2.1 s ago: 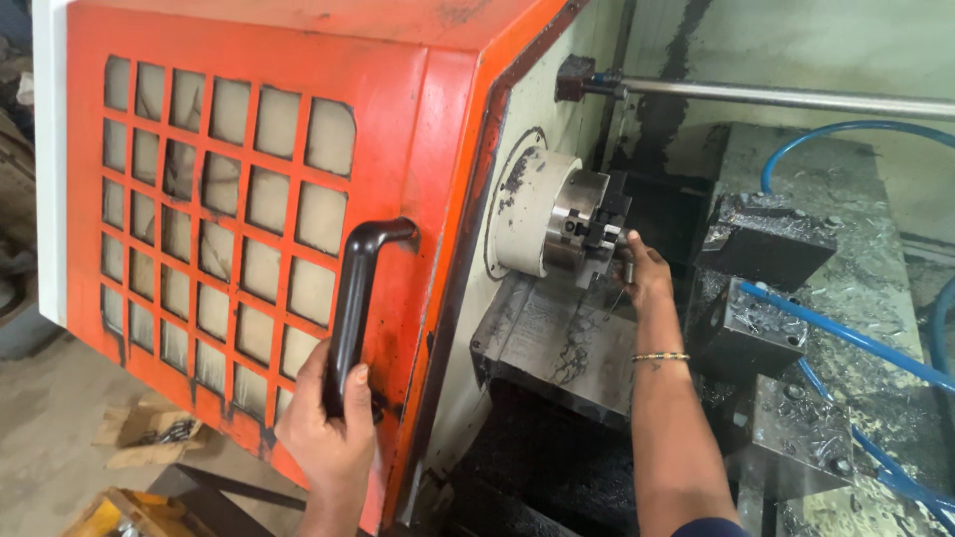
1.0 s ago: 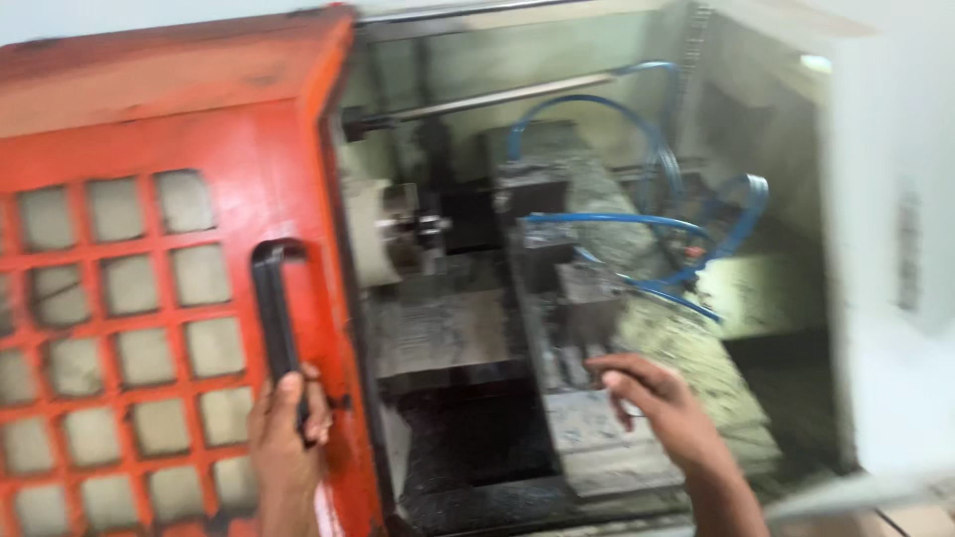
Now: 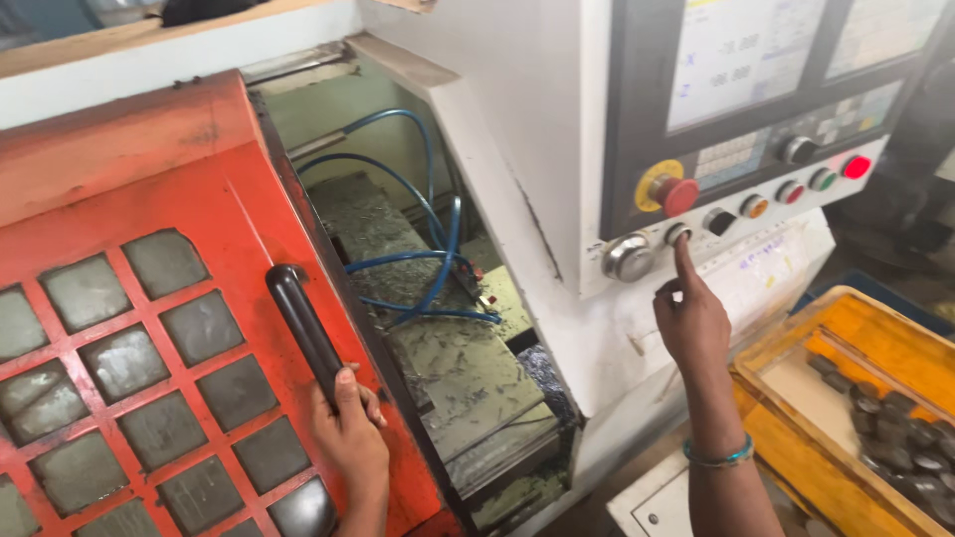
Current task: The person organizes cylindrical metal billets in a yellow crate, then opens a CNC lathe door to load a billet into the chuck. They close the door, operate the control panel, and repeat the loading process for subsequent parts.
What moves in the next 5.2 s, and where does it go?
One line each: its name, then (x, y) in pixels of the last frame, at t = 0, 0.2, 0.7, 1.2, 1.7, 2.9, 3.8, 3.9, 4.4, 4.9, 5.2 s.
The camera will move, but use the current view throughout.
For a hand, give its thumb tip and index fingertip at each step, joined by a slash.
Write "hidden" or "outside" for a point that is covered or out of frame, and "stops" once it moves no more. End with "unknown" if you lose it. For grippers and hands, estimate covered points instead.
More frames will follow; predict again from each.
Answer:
red sliding lathe door: (134, 395) (202, 370) (238, 354) hidden hidden hidden hidden hidden hidden hidden hidden
machined metal billet: hidden hidden (560, 435) outside outside outside hidden hidden hidden hidden hidden
left hand: (341, 373)/(356, 370) (377, 353)/(392, 348) (449, 315)/(452, 312) outside outside outside outside outside outside outside outside
right hand: (663, 294)/(684, 233) (663, 300)/(678, 235) (563, 442)/(546, 399) outside outside outside outside outside outside outside outside

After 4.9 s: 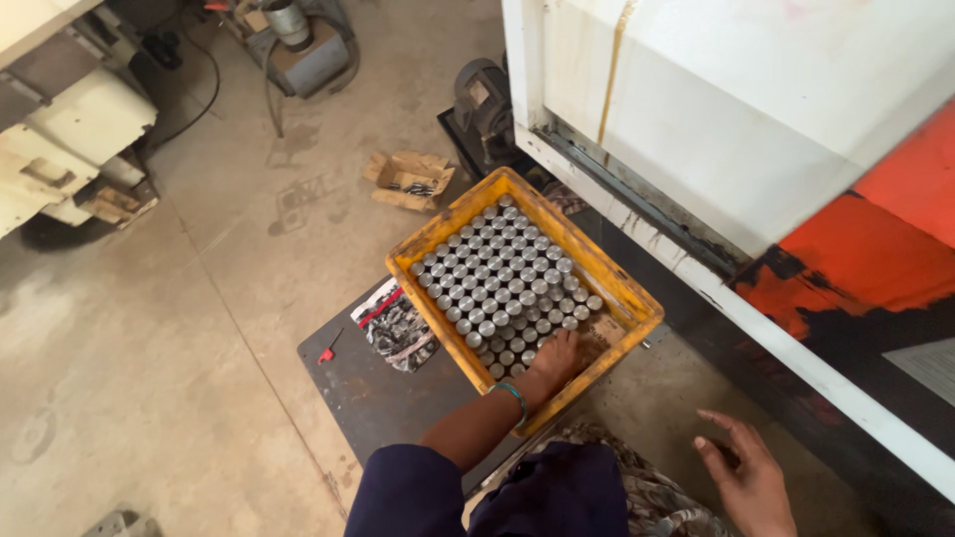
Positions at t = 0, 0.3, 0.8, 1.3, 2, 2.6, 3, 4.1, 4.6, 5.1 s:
left hand: (561, 364)/(566, 356) (554, 357)/(563, 342) (557, 302)/(564, 293) (556, 317)/(561, 306) (559, 328)/(562, 310) (547, 283)/(547, 253) unknown
right hand: (699, 441)/(703, 414) (705, 444)/(708, 416) (708, 451)/(714, 424) (711, 453)/(716, 426) (711, 461)/(716, 435) (779, 525)/(792, 497) outside outside outside outside

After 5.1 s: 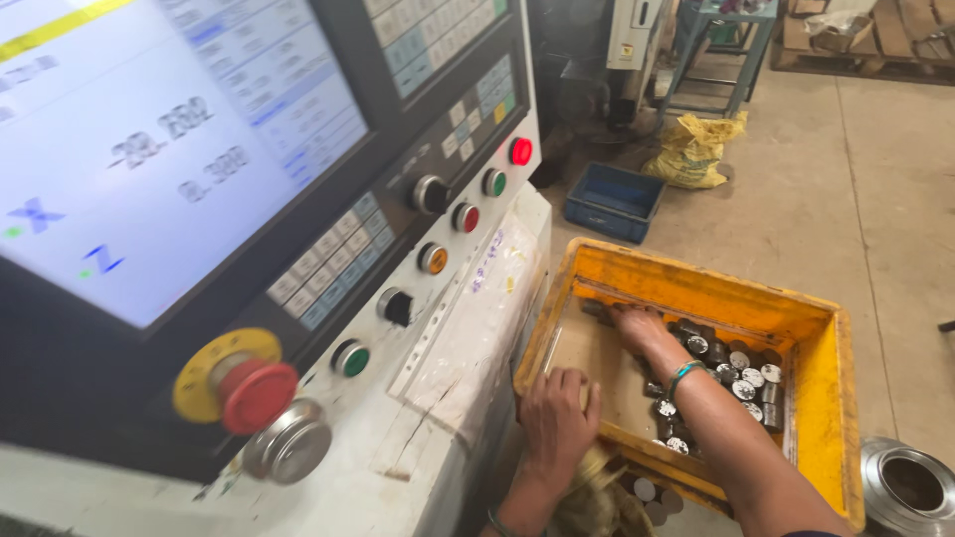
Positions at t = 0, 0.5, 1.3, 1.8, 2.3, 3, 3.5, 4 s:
dark cylindrical billet: hidden hidden hidden (631, 343) (638, 469) (589, 500) stops
left hand: (597, 388)/(583, 383) (580, 325)/(581, 306) (582, 333)/(583, 323) (582, 341)/(585, 334) (568, 330)/(567, 324) (574, 337)/(572, 334) stops
right hand: (627, 330)/(604, 304) (624, 341)/(602, 333) (608, 385)/(601, 373) (626, 348)/(627, 338) (641, 490)/(638, 457) (611, 332)/(605, 302) (577, 330)/(571, 312) (583, 353)/(582, 343)

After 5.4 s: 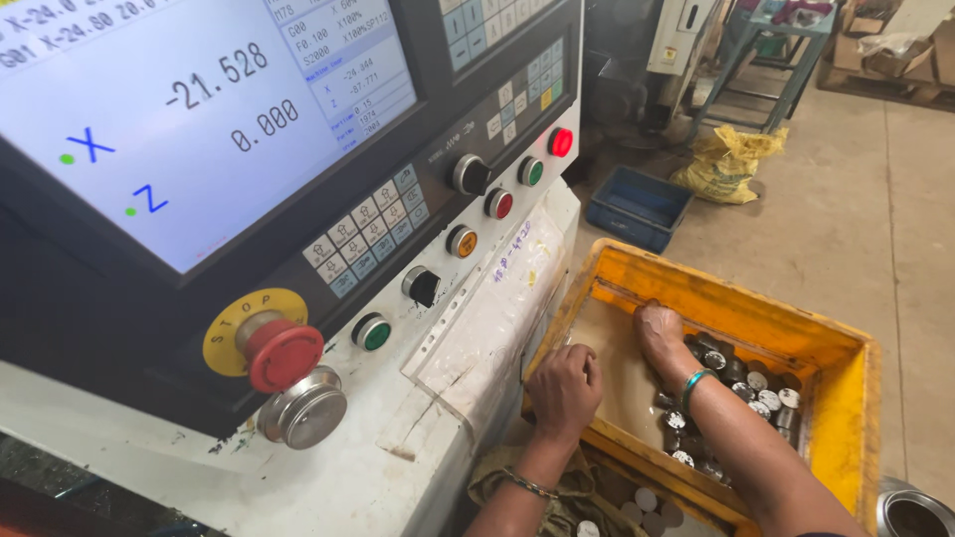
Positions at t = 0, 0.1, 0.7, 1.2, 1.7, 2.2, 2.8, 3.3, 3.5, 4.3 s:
dark cylindrical billet: hidden hidden hidden hidden hidden (659, 402) (578, 493) stops
right hand: (641, 318)/(643, 318) (639, 314)/(641, 314) (617, 340)/(609, 320) (619, 405)/(612, 392) (617, 371)/(613, 364) (660, 422)/(653, 386) (642, 461)/(638, 444) (670, 332)/(674, 324) (657, 324)/(647, 314) (606, 350)/(615, 341)

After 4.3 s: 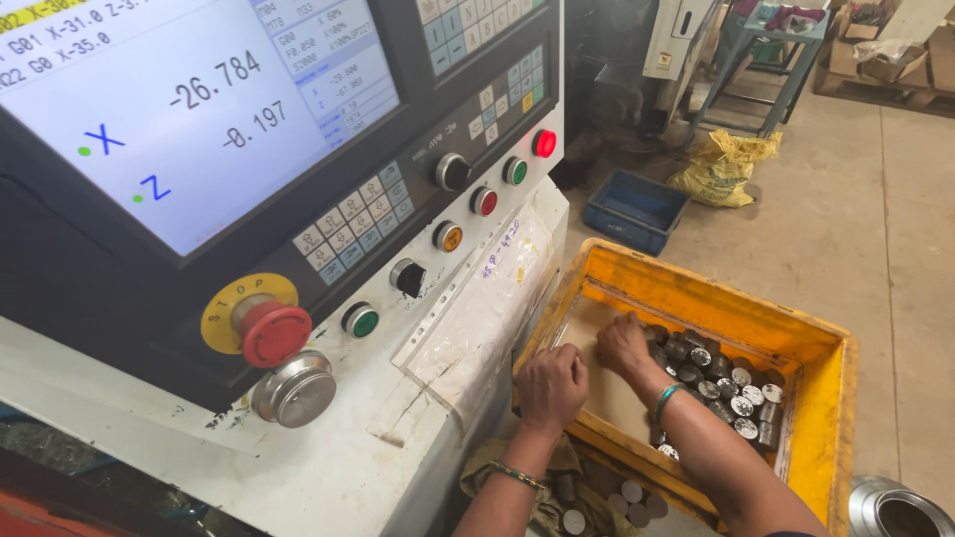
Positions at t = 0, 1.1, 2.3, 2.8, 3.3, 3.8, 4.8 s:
red sliding lathe door: (37, 515) (37, 515) (37, 515) (37, 515) (37, 515) (37, 515) outside
left hand: (578, 358)/(575, 361) (577, 355)/(574, 359) (571, 353)/(568, 359) (568, 354)/(564, 360) (565, 356)/(563, 361) (572, 396)/(570, 383) outside
right hand: (601, 355)/(610, 346) (572, 378)/(575, 357) (568, 366)/(577, 358) (563, 350)/(573, 346) (561, 354)/(568, 348) (567, 363)/(574, 348) (602, 399)/(600, 386)

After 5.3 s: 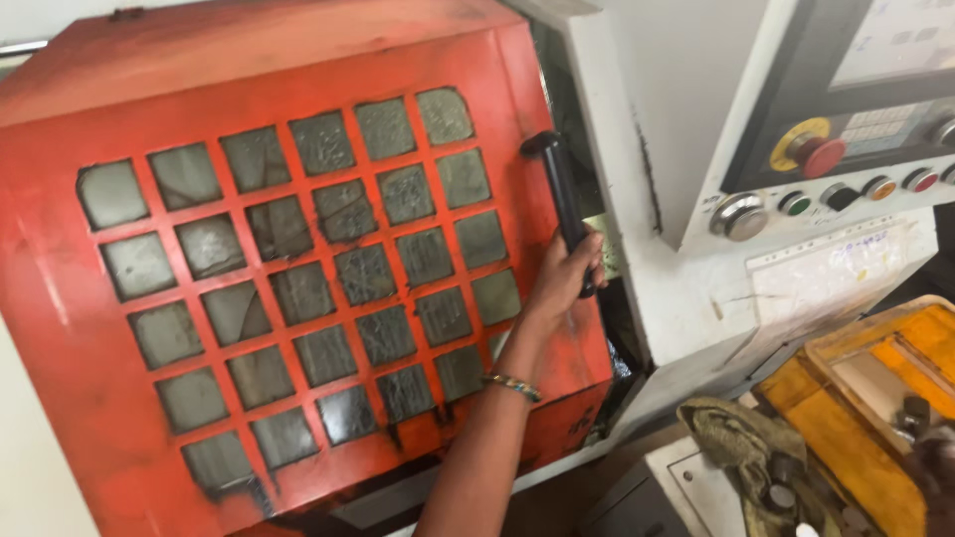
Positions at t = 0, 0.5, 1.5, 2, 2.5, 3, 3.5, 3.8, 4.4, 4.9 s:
red sliding lathe door: (321, 283) (233, 327) (24, 373) (21, 356) (10, 374) (22, 383) (10, 383) (16, 384) (4, 381) (9, 380)
short steel billet: hidden hidden (342, 228) (342, 228) (342, 228) (343, 234) (349, 236) (352, 245) (356, 246) (357, 255)
dark cylindrical billet: (857, 423) (773, 431) (462, 373) (370, 267) (368, 262) (366, 256) (364, 252) (343, 238) (341, 239) (337, 245)
left hand: (596, 235)/(593, 239) (513, 258)/(513, 262) (313, 308)/(311, 317) (287, 321)/(266, 319) (272, 344)/(245, 338) (272, 350)/(249, 346) (267, 354)/(242, 350) stops
right hand: (891, 441)/(888, 430) (780, 443)/(771, 426) (470, 371)/(464, 365) (374, 257)/(370, 256) (354, 224)/(350, 245) (353, 229)/(354, 243) (357, 233)/(353, 232) (349, 231)/(349, 233) (347, 229)/(350, 238) (345, 235)/(346, 243)

